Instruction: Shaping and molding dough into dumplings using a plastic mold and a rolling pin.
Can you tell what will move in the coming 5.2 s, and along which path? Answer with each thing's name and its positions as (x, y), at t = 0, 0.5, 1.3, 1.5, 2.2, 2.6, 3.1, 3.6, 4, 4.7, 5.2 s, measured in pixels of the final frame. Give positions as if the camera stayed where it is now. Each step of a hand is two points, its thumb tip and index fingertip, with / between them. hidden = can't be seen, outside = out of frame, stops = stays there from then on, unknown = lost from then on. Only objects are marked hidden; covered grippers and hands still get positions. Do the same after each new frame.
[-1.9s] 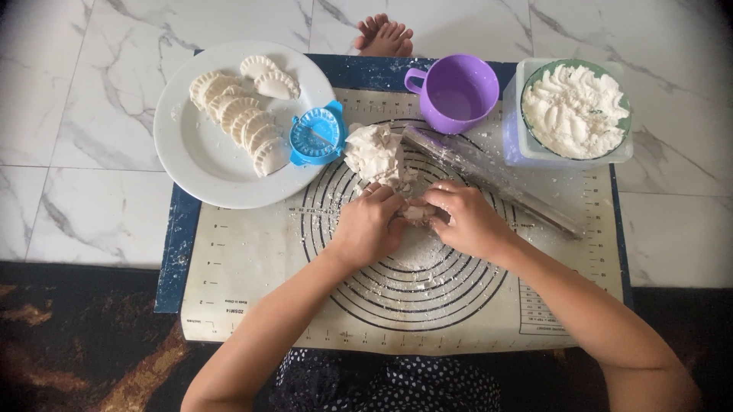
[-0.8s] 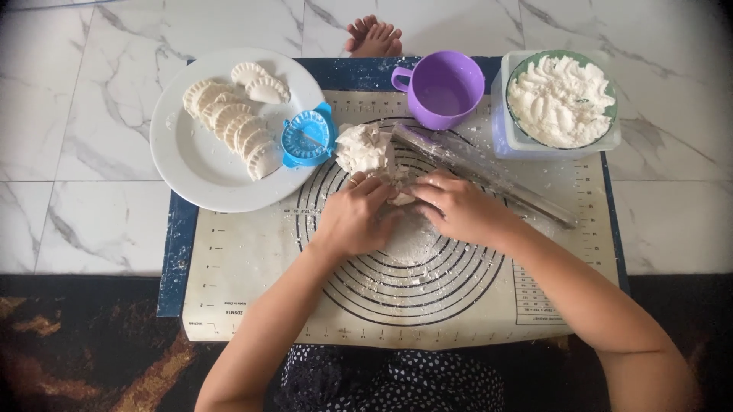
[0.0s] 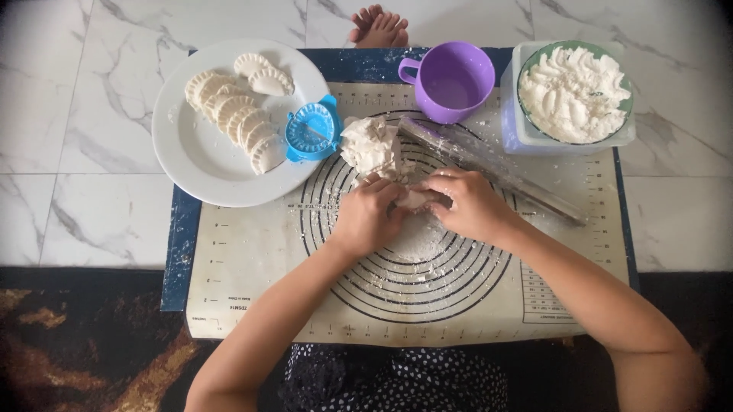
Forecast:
right hand: (433, 204)/(422, 191) (436, 201)/(423, 191) (451, 220)/(431, 200) (441, 214)/(431, 192) (436, 205)/(421, 192) (437, 197)/(417, 190) (436, 204)/(418, 191) (437, 210)/(422, 194) (436, 208)/(422, 195) (433, 202)/(424, 193) (443, 208)/(425, 187)

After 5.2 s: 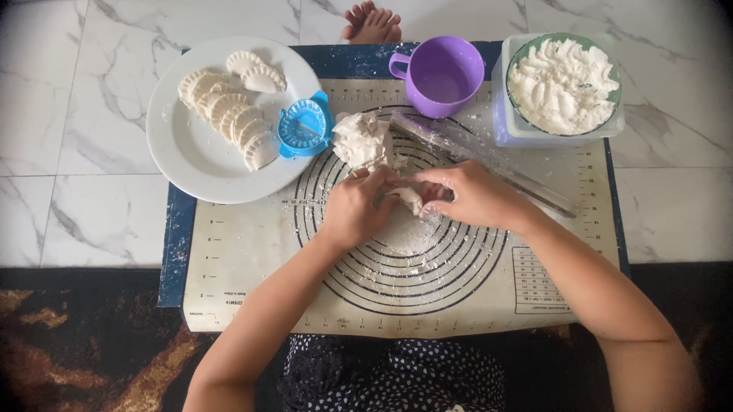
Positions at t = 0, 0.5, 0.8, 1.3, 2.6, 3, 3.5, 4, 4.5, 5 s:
small piece of white dough: (409, 198) (401, 195) (398, 187) (400, 201) (408, 190) (408, 195) (399, 192) (396, 190) (404, 199) (406, 196)
left hand: (394, 198)/(391, 183) (399, 209)/(393, 167) (396, 197)/(387, 165) (400, 209)/(394, 182) (393, 195)/(393, 186) (395, 198)/(392, 169) (393, 210)/(391, 162) (392, 206)/(387, 160) (401, 209)/(395, 184) (398, 205)/(394, 193)
right hand: (431, 200)/(413, 180) (421, 197)/(403, 188) (421, 185)/(399, 179) (425, 206)/(402, 194) (434, 197)/(409, 175) (430, 197)/(408, 177) (417, 195)/(400, 184) (413, 189)/(397, 182) (427, 202)/(409, 184) (426, 203)/(413, 187)

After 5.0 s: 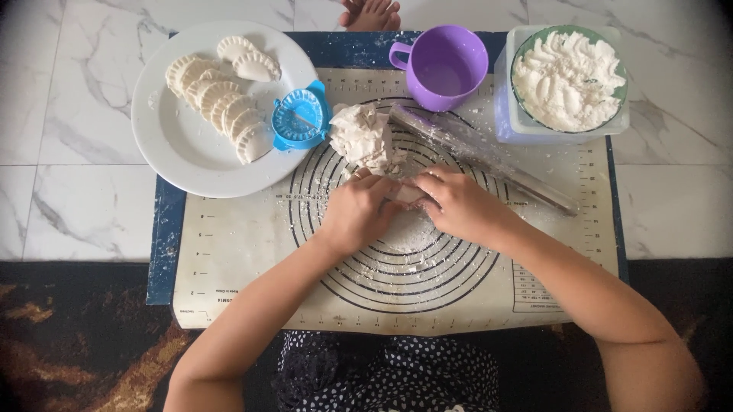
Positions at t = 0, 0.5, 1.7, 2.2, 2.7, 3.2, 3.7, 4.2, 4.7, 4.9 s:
small piece of white dough: (408, 193) (409, 189) (409, 184) (409, 177) (405, 187) (406, 190) (402, 190) (401, 193) (402, 187) (407, 187)
left hand: (400, 203)/(395, 190) (400, 193)/(395, 192) (400, 192)/(395, 188) (399, 185)/(395, 171) (404, 207)/(396, 184) (398, 195)/(390, 191) (399, 208)/(394, 180) (393, 201)/(390, 190) (391, 197)/(392, 183) (399, 201)/(397, 180)
right hand: (428, 200)/(415, 184) (433, 190)/(413, 177) (426, 189)/(420, 185) (419, 189)/(409, 157) (423, 196)/(415, 180) (423, 190)/(415, 186) (425, 198)/(413, 177) (412, 198)/(407, 191) (417, 196)/(407, 182) (426, 194)/(414, 178)

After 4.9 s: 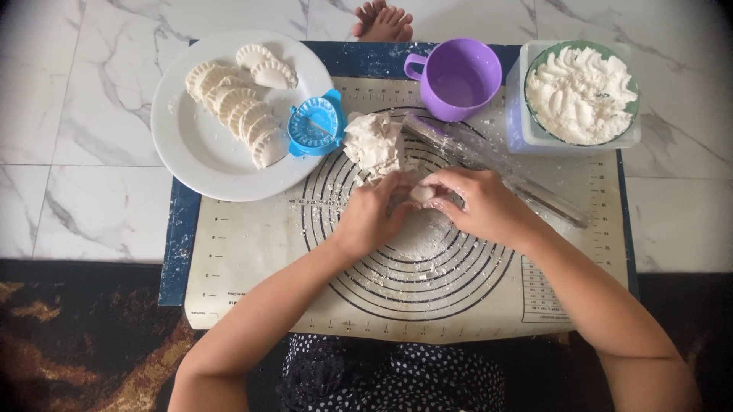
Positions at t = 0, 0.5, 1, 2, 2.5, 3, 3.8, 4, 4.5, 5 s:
right hand: (441, 201)/(429, 185) (431, 206)/(425, 198) (435, 207)/(424, 185) (434, 202)/(427, 198) (439, 205)/(430, 186) (435, 205)/(435, 200) (431, 211)/(424, 194) (430, 207)/(429, 204) (431, 213)/(425, 196) (437, 201)/(429, 181)

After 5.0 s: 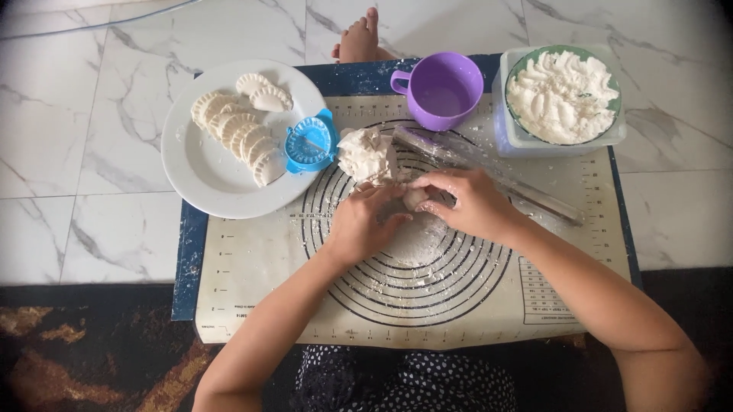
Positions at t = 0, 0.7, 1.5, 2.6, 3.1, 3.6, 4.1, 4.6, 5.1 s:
left hand: (403, 218)/(402, 193) (403, 214)/(395, 194) (392, 207)/(390, 203) (392, 204)/(392, 199) (401, 214)/(394, 195) (399, 212)/(398, 199) (400, 209)/(400, 187) (397, 211)/(394, 201) (393, 211)/(393, 204)
right hand: (426, 205)/(416, 186) (422, 206)/(419, 204) (419, 211)/(411, 191) (421, 210)/(413, 182) (425, 207)/(421, 198) (424, 204)/(419, 203) (419, 205)/(413, 187) (417, 208)/(414, 197) (408, 210)/(413, 199)

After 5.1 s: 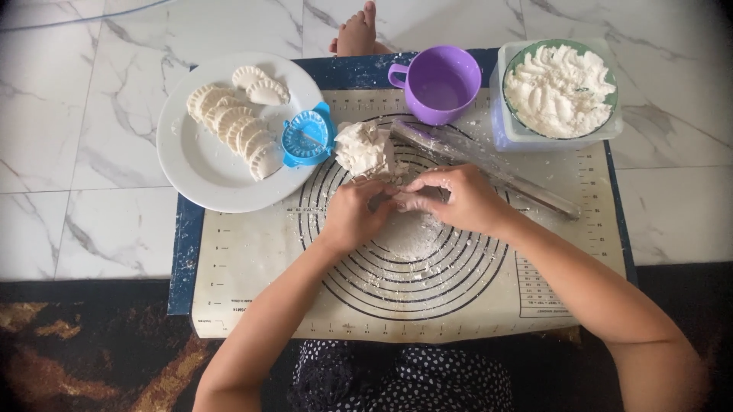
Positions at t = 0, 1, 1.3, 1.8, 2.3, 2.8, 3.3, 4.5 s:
small piece of white dough: (402, 200) (406, 204) (408, 199) (408, 200) (409, 206) (410, 214) (410, 222) (403, 220)
left hand: (391, 205)/(391, 198) (400, 212)/(396, 196) (400, 212)/(395, 183) (401, 219)/(399, 183) (409, 222)/(401, 194) (402, 227)/(402, 174) (354, 203)/(341, 187) (330, 187)/(315, 172)
right hand: (407, 204)/(411, 193) (413, 205)/(410, 203) (416, 204)/(408, 190) (420, 206)/(412, 189) (421, 210)/(422, 199) (415, 202)/(412, 182) (387, 173)/(405, 122) (412, 171)/(413, 148)

